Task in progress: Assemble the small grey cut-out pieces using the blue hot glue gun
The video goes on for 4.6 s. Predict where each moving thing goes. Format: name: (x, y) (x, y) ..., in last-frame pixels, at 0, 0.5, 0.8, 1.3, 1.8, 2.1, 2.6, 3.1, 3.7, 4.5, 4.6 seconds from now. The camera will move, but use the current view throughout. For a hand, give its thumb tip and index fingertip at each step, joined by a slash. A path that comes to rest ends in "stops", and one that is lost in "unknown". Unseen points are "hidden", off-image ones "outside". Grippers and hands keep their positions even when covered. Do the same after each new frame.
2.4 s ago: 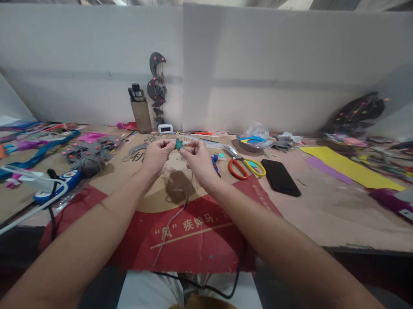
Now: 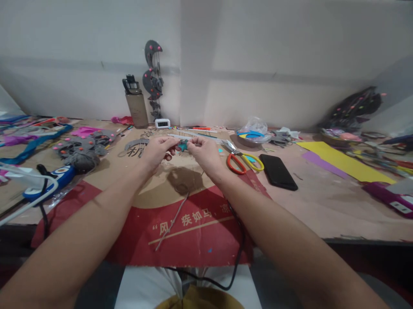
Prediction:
left hand: (181, 140)/(180, 146) (183, 145)/(180, 149) (182, 146)/(178, 149) (181, 143)/(180, 147) (183, 146)/(179, 150) (182, 147)/(179, 149) (180, 138)/(182, 144) (171, 136)/(163, 143) (166, 145)/(170, 145) unknown

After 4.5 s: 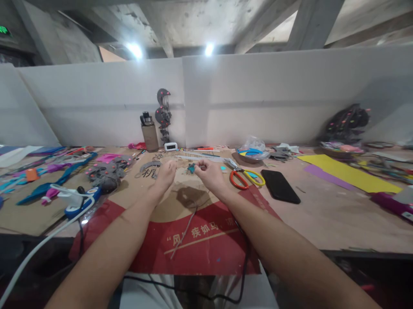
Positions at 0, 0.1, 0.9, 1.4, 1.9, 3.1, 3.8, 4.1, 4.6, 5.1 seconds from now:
small teal and grey star cut-out with grey yarn: (191, 168) (191, 168) (198, 167) (203, 164) (200, 166) (199, 163) (199, 164) (196, 162) (198, 165) (201, 164)
right hand: (195, 167)/(195, 169) (195, 167)/(195, 169) (201, 166)/(199, 168) (206, 162)/(204, 164) (205, 164)/(204, 167) (202, 165)/(203, 169) (201, 166)/(200, 168) (201, 165)/(200, 163) (201, 166)/(200, 169) (204, 166)/(205, 169)

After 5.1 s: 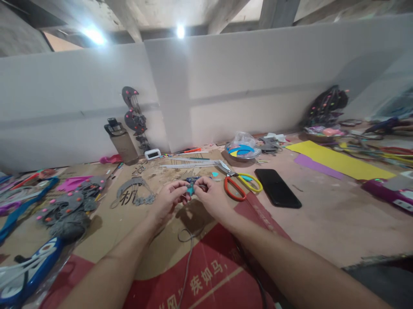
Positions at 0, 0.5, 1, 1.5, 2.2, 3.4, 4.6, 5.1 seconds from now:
small teal and grey star cut-out with grey yarn: (190, 190) (187, 191) (180, 213) stops
left hand: (189, 187)/(191, 188) (180, 179)/(184, 184) (176, 180)/(181, 184) (182, 182)/(180, 183) (190, 188)/(189, 187) stops
right hand: (195, 187)/(196, 190) (193, 187)/(193, 191) (188, 208)/(185, 210) (187, 199)/(184, 194) (192, 189)/(191, 192) (195, 184)/(192, 186) (191, 187)/(188, 189) (195, 185)/(194, 187)

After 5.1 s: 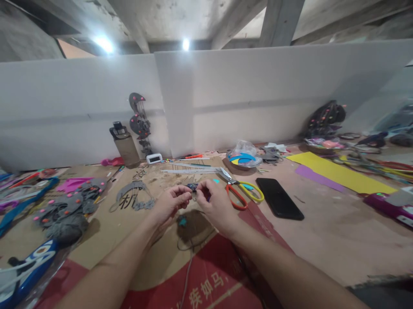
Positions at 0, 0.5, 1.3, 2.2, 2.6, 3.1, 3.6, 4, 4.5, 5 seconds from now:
left hand: (191, 194)/(191, 192) (192, 193)/(193, 196) (188, 189)/(189, 198) (193, 194)/(192, 203) (191, 194)/(191, 202) (191, 195)/(191, 203) (192, 195)/(192, 204) (190, 194)/(190, 202) (190, 193)/(190, 200) (180, 197)/(182, 193)
right hand: (198, 191)/(197, 193) (193, 193)/(193, 191) (193, 193)/(189, 191) (197, 189)/(195, 192) (194, 193)/(191, 197) (194, 195)/(192, 199) (197, 192)/(196, 196) (194, 194)/(192, 197) (198, 192)/(196, 194) (192, 208)/(186, 206)

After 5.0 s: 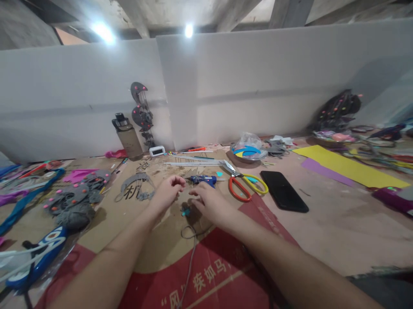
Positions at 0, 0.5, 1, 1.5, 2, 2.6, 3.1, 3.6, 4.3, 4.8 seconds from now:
small teal and grey star cut-out with grey yarn: (187, 211) (188, 207) (192, 191) (170, 170) (174, 172) stops
blue hot glue gun: (206, 180) (206, 180) (206, 180) (204, 183) (207, 179) (198, 172) stops
left hand: (183, 188)/(185, 184) (189, 187)/(187, 193) (193, 187)/(191, 189) (175, 173)/(171, 172) (177, 174)/(173, 174) stops
right hand: (195, 199)/(189, 197) (196, 200)/(193, 202) (199, 187)/(197, 188) (205, 176)/(205, 182) (209, 186)/(209, 185) (199, 187)/(196, 181) (199, 186)/(196, 179) (198, 187)/(196, 176) stops

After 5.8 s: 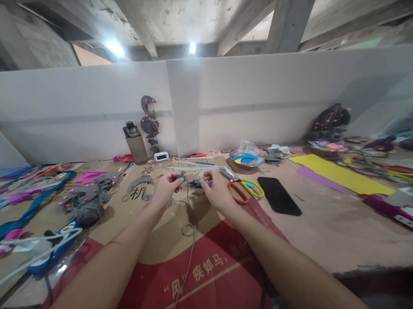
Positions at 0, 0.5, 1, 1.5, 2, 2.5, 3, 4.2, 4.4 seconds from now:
right hand: (201, 180)/(203, 176) (187, 174)/(187, 177) (187, 171)/(188, 176) (185, 173)/(188, 178) (188, 174)/(188, 177) (188, 173)/(187, 180) (188, 173)/(189, 182) (189, 179)/(187, 176) (190, 176)/(189, 179)

